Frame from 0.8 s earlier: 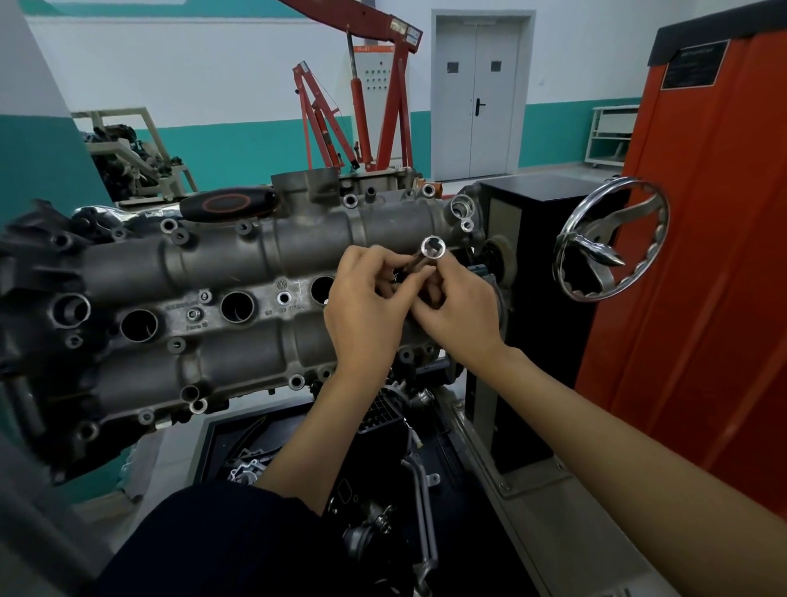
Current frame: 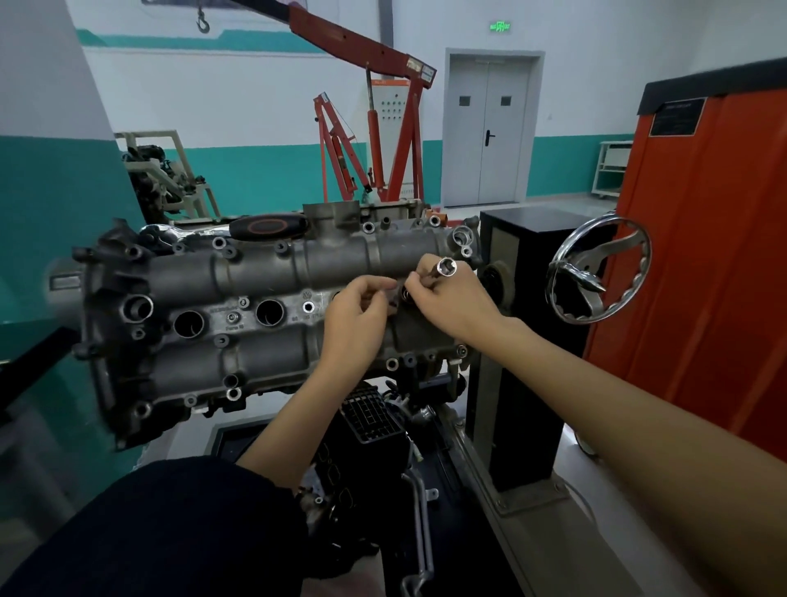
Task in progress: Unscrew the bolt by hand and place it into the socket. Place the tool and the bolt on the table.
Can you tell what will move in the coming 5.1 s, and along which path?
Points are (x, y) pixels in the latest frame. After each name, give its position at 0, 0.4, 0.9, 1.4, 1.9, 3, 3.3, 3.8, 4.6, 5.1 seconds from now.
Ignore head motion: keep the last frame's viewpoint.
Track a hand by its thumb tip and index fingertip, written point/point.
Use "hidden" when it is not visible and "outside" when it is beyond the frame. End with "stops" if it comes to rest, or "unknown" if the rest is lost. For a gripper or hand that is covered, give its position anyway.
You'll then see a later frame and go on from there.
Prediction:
chrome extension bar: (430, 276) (470, 260) (444, 277) (492, 307) (515, 377) (442, 422) (336, 395) outside outside outside
chrome spark plug socket: hidden (420, 287) (419, 289) (419, 292) (429, 302) (387, 299) (305, 264) outside outside outside
spark plug: hidden hidden hidden hidden hidden (349, 254) (260, 278) outside outside outside
left hand: (379, 289)/(395, 282) (423, 297)/(416, 265) (416, 297)/(424, 291) (396, 280)/(405, 298) (408, 273)/(416, 272) (329, 221)/(351, 220) (269, 257)/(286, 256) outside outside outside
right hand: (412, 274)/(427, 292) (439, 253)/(452, 275) (420, 265)/(409, 277) (426, 291)/(439, 286) (431, 296)/(426, 329) (370, 252)/(385, 319) (298, 241)/(287, 274) outside outside outside

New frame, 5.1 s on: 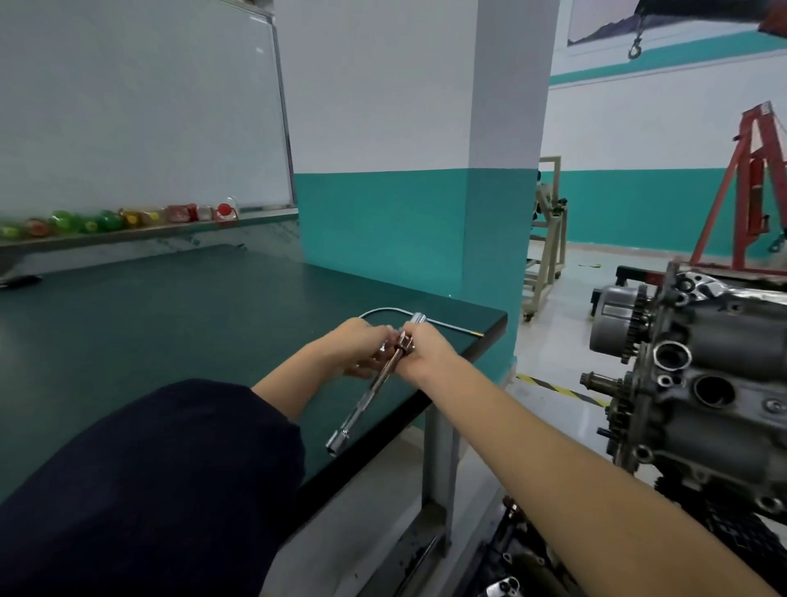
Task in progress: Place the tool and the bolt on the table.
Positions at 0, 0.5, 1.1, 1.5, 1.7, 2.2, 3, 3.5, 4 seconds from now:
chrome extension bar: (368, 398) (481, 412) (712, 459) (691, 401) (662, 385) (506, 340) (328, 360) (353, 354) hidden
chrome spark plug socket: (411, 330) (567, 287) outside outside outside outside hidden hidden (413, 342)
ratchet wrench with black and red handle: outside outside outside outside outside outside (421, 360) (423, 354) (417, 351)
left hand: (391, 330)/(393, 348) (540, 329)/(546, 366) outside (734, 347)/(771, 348) (716, 312)/(724, 339) (527, 310)/(541, 308) (327, 353)/(336, 356) (363, 348)/(365, 356) (398, 341)/(378, 350)
right hand: (397, 333)/(396, 326) (549, 270)/(542, 287) outside outside outside outside (415, 354)/(420, 351) (403, 352)/(418, 344) (398, 349)/(399, 351)

